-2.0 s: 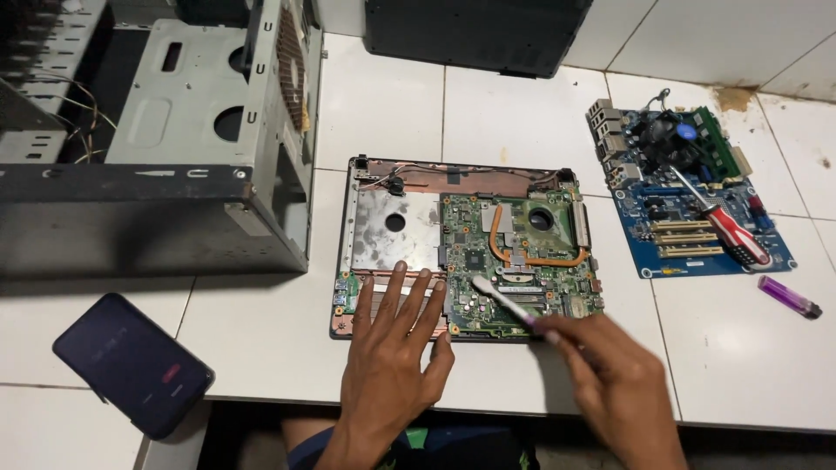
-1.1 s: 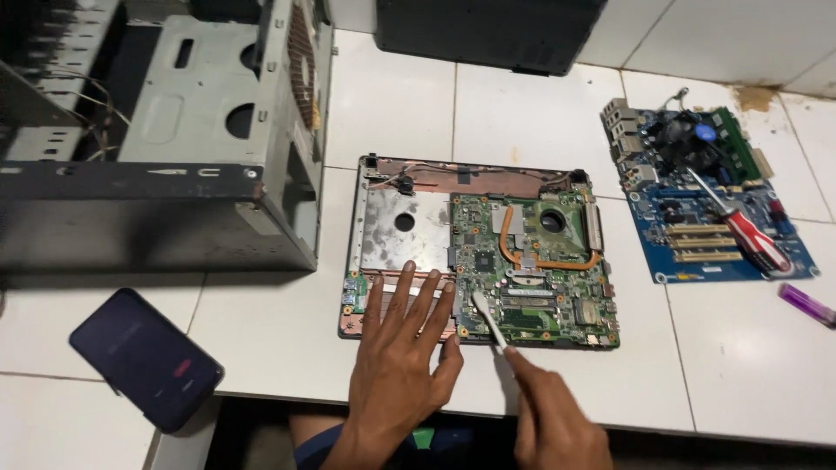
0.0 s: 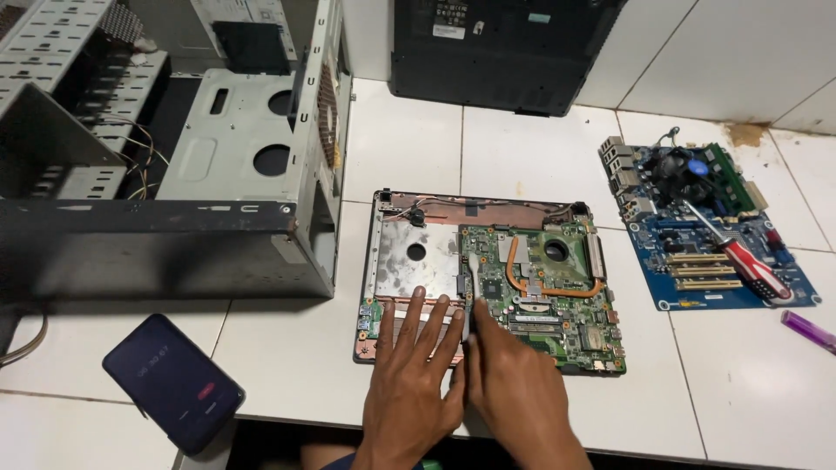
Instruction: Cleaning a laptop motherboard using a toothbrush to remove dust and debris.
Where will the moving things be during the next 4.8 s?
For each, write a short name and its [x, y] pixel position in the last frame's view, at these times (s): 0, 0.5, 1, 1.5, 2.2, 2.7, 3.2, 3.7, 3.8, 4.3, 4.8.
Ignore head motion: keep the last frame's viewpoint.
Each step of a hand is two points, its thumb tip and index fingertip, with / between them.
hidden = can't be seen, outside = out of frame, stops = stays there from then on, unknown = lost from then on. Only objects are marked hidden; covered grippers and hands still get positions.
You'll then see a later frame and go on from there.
white and purple toothbrush: [475, 296] [471, 274] [494, 266] [483, 349] [538, 336] [534, 336] [524, 355] [481, 357] [477, 374] [483, 337] [475, 303]
right hand: [471, 344]/[477, 299] [476, 312]/[472, 281] [495, 305]/[493, 274] [490, 402]/[487, 350] [578, 371]/[554, 337] [578, 368]/[551, 333] [563, 388]/[539, 352] [486, 407]/[490, 366] [473, 433]/[488, 393] [487, 394]/[486, 345] [475, 354]/[475, 309]

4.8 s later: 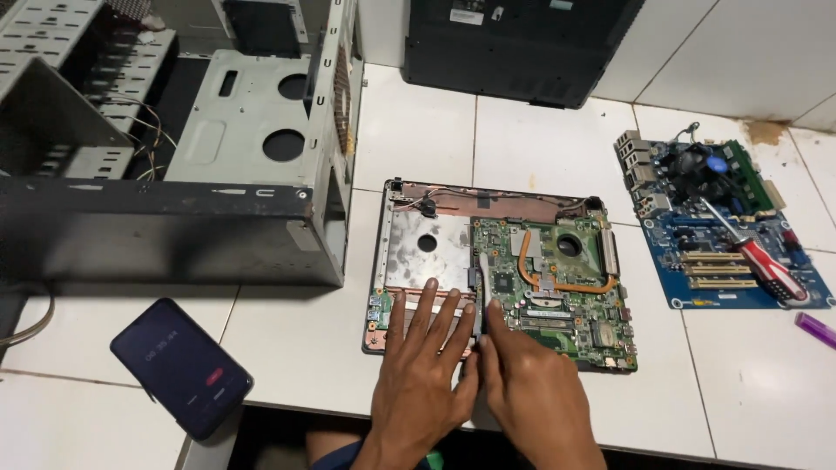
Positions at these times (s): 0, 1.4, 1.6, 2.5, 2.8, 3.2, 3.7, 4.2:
white and purple toothbrush: [487, 296] [522, 330] [539, 329] [559, 324] [548, 316] [540, 342] [562, 342] [592, 347]
right hand: [486, 348]/[487, 302] [556, 392]/[533, 337] [578, 374]/[555, 330] [570, 327]/[595, 322] [563, 318]/[585, 322] [557, 350]/[579, 340] [589, 346]/[589, 340] [616, 365]/[620, 352]

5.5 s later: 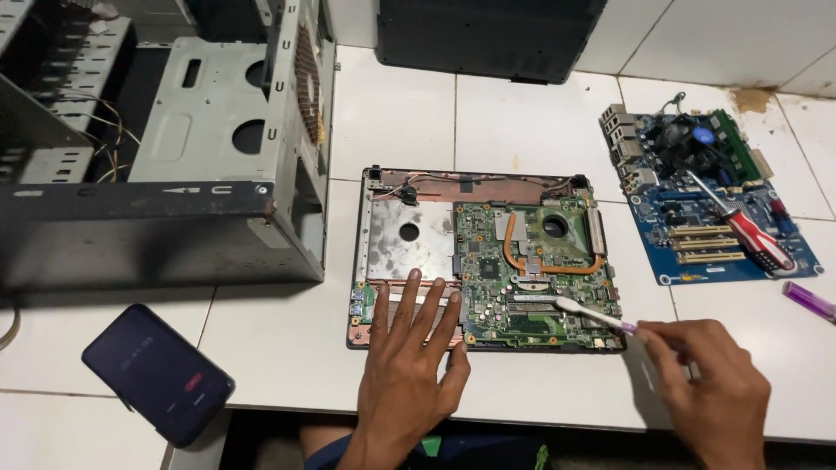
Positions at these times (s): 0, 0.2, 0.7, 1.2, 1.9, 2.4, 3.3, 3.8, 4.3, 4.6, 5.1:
white and purple toothbrush: [610, 321] [632, 333] [628, 338] [652, 363] [647, 305] [615, 301] [649, 313] [668, 356] [610, 338] [581, 345] [576, 348]
right hand: [648, 338]/[648, 330] [663, 353]/[670, 337] [665, 357]/[663, 350] [680, 376]/[683, 369] [676, 318]/[676, 305] [646, 319]/[644, 305] [680, 323]/[677, 312] [697, 371]/[697, 358] [633, 364]/[644, 347] [588, 374]/[593, 369] [583, 390]/[587, 378]

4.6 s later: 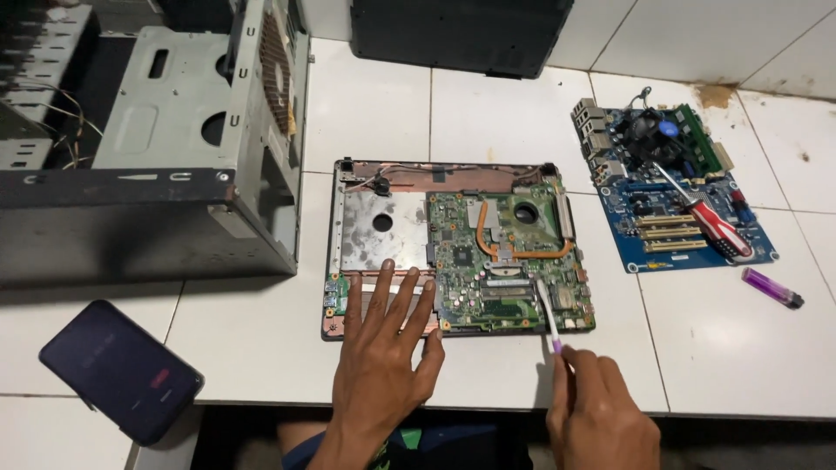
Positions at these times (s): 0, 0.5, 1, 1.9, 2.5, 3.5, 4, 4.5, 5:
white and purple toothbrush: [553, 329] [545, 331] [499, 327] [456, 304] [453, 317] [446, 254] [472, 233] [478, 300] [489, 309]
right hand: [560, 357]/[565, 352] [552, 371]/[556, 360] [511, 369]/[503, 340] [462, 348]/[459, 312] [460, 364]/[459, 327] [445, 296]/[443, 266] [493, 272]/[483, 236] [515, 338]/[491, 310] [530, 351]/[503, 315]

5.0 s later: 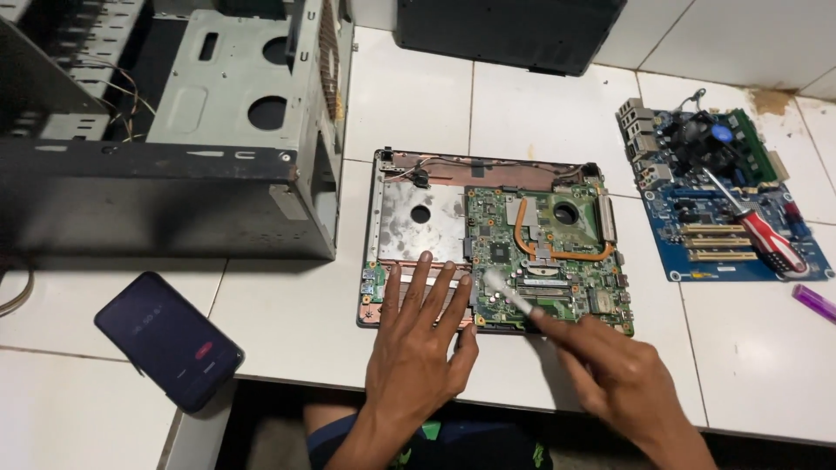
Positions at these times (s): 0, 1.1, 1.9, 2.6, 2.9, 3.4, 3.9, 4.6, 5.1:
white and purple toothbrush: [525, 307] [542, 322] [515, 329] [533, 333] [517, 363] [544, 333] [543, 328] [544, 311] [520, 311]
right hand: [564, 352]/[540, 313] [570, 369]/[552, 333] [538, 384]/[524, 339] [554, 391]/[533, 353] [542, 407]/[525, 368] [575, 381]/[554, 343] [567, 377]/[554, 338] [567, 364]/[552, 315] [522, 374]/[521, 312]

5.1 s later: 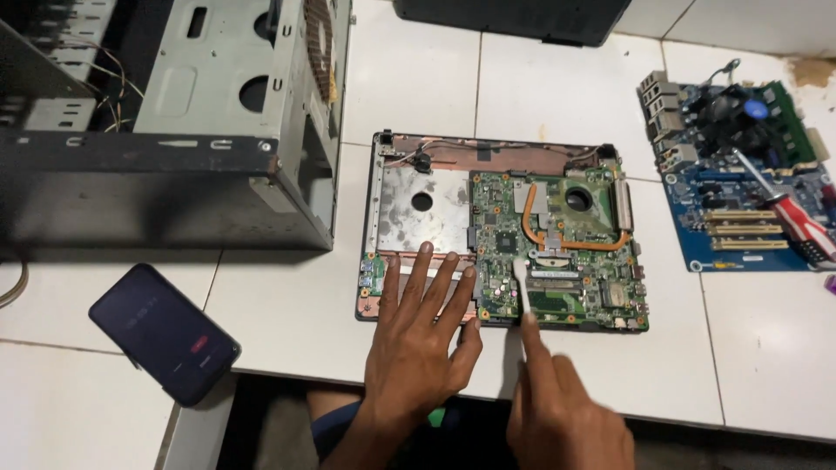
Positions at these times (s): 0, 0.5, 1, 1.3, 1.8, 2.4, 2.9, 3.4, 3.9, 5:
white and purple toothbrush: [526, 307] [522, 325] [507, 292] [495, 299] [495, 304] [489, 280] [524, 347] [521, 330] [545, 326] [615, 312]
right hand: [528, 372]/[528, 308] [518, 395]/[525, 330] [514, 348]/[510, 304] [498, 363]/[500, 309] [490, 378]/[499, 311] [481, 344]/[488, 287] [544, 396]/[528, 349] [557, 382]/[533, 336] [588, 381]/[564, 331] [624, 365]/[627, 324]

